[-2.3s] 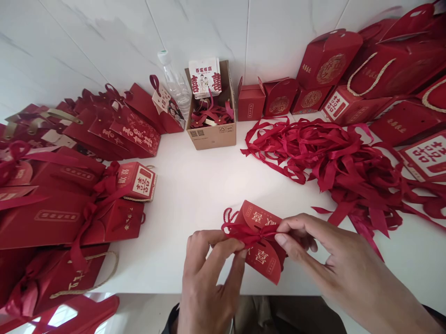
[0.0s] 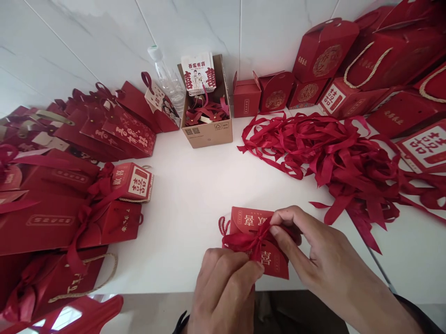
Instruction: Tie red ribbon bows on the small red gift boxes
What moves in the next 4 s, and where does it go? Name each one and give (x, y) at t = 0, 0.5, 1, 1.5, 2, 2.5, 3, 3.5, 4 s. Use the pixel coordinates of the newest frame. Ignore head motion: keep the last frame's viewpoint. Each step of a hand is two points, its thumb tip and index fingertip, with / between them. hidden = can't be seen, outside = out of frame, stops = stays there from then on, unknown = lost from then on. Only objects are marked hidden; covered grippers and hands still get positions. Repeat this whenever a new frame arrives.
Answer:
small red gift box with gold characters: (259, 241) (258, 242) (258, 242) (258, 243) (259, 243) (256, 244) (248, 249) stops
red satin ribbon: (256, 239) (258, 239) (258, 240) (257, 240) (261, 237) (254, 240) (247, 245) (246, 248) (246, 248)
left hand: (241, 269)/(264, 269) (223, 240)/(226, 248) (231, 245)/(239, 252) (225, 244)/(233, 242) (244, 241)/(252, 239) (221, 256)/(228, 262) (202, 263)/(209, 271) (207, 257)/(211, 242) (224, 246)/(230, 256)
right hand: (274, 225)/(273, 232) (285, 231)/(284, 237) (286, 237)/(284, 235) (287, 235)/(284, 224) (283, 216)/(283, 223) (284, 216)/(285, 219) (292, 212)/(292, 215) (290, 243)/(291, 232) (279, 248)/(276, 252)

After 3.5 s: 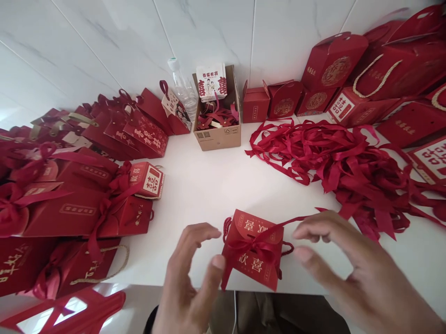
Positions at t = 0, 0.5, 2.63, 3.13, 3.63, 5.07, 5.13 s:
small red gift box with gold characters: (254, 249) (256, 249) (5, 231) outside hidden hidden hidden
red satin ribbon: (252, 245) (252, 246) outside outside hidden hidden hidden
small red gift box with gold characters: (433, 161) (433, 161) (433, 161) (433, 161) (433, 161) (274, 185) (269, 185)
left hand: (216, 250)/(219, 238) (232, 242)/(237, 251) (41, 264)/outside outside (201, 184)/(195, 178) (245, 181)/(246, 171) (241, 180)/(245, 171)
right hand: (295, 242)/(297, 232) (284, 247)/(281, 251) unknown

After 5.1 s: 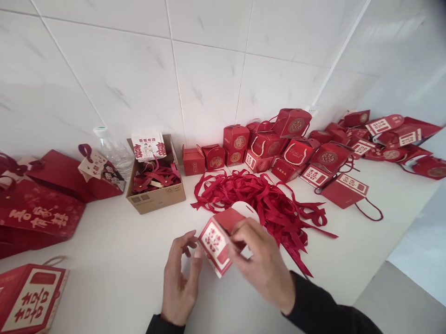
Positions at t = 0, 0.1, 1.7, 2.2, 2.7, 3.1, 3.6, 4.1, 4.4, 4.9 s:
small red gift box with gold characters: (224, 239) (220, 241) (192, 320) (192, 320) (193, 320) (194, 319) (197, 321) (195, 327) (200, 325) (200, 324)
red satin ribbon: hidden hidden (254, 265) (253, 292) (251, 327) (239, 316) (229, 306) (201, 311) (195, 313) (189, 316)
left hand: (196, 247)/(196, 233) (192, 247)/(194, 233) outside/(158, 308) unknown
right hand: (232, 236)/(232, 251) (216, 256)/(219, 261) (258, 270)/(264, 290) unknown

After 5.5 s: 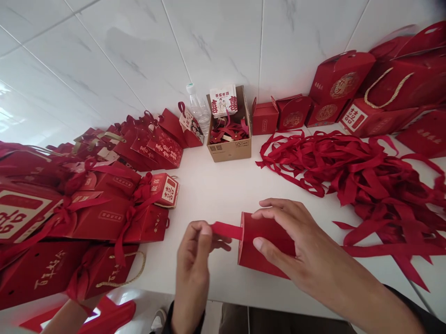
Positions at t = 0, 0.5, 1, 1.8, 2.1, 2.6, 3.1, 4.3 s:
small red gift box with gold characters: (265, 244) (263, 245) (266, 246) (274, 249) (271, 252) (267, 259) (273, 254) (274, 248)
red satin ribbon: (233, 232) (269, 246) (269, 244) (292, 243) (276, 244) (259, 214) (278, 238) (272, 238)
left hand: (208, 224)/(212, 233) (213, 238)/(222, 253) (229, 227)/(233, 232) (247, 239)/(252, 243) (259, 239)/(266, 247) (285, 244)/(289, 255) (272, 232)/(274, 240) (232, 237)/(237, 249)

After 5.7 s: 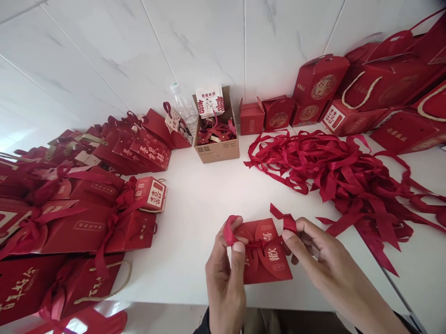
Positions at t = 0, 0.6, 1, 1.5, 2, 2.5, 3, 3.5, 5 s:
small red gift box with gold characters: (262, 250) (260, 261) (257, 271) (259, 258) (257, 252) stops
red satin ribbon: (259, 244) (254, 243) (254, 248) (257, 251) (253, 257) (256, 251) (257, 249) (255, 247) (252, 244)
left hand: (236, 243)/(245, 234) (221, 203)/(220, 184) (224, 193)/(226, 176) (214, 221)/(224, 208) (256, 263)/(242, 224) (254, 260)/(253, 245) (231, 256)/(231, 249) (223, 243)/(231, 232) (238, 252)/(244, 250)
right hand: (281, 228)/(293, 251) (273, 203)/(260, 184) (265, 198)/(258, 163) (279, 223)/(277, 212) (269, 246)/(267, 256) (274, 247)/(273, 254) (280, 240)/(281, 244) (286, 225)/(273, 210) (266, 250)/(261, 253)

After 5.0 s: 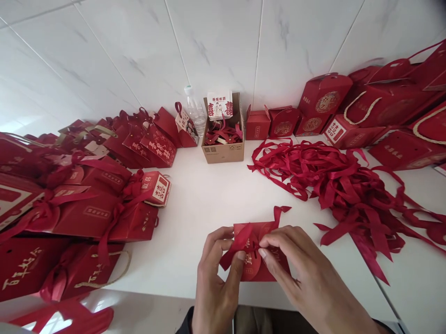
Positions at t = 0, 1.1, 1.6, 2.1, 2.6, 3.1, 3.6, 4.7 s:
left hand: (239, 248)/(245, 247) (237, 245)/(240, 242) (230, 251)/(236, 228) (221, 208)/(216, 201) (230, 233)/(241, 221) (241, 241)/(248, 243) (228, 232)/(238, 233) (229, 234)/(223, 229)
right hand: (266, 247)/(262, 250) (281, 240)/(276, 241) (288, 232)/(277, 225) (288, 229)/(282, 226) (290, 231)/(286, 235) (281, 253)/(278, 259) (274, 243)/(264, 233) (267, 241)/(266, 251)

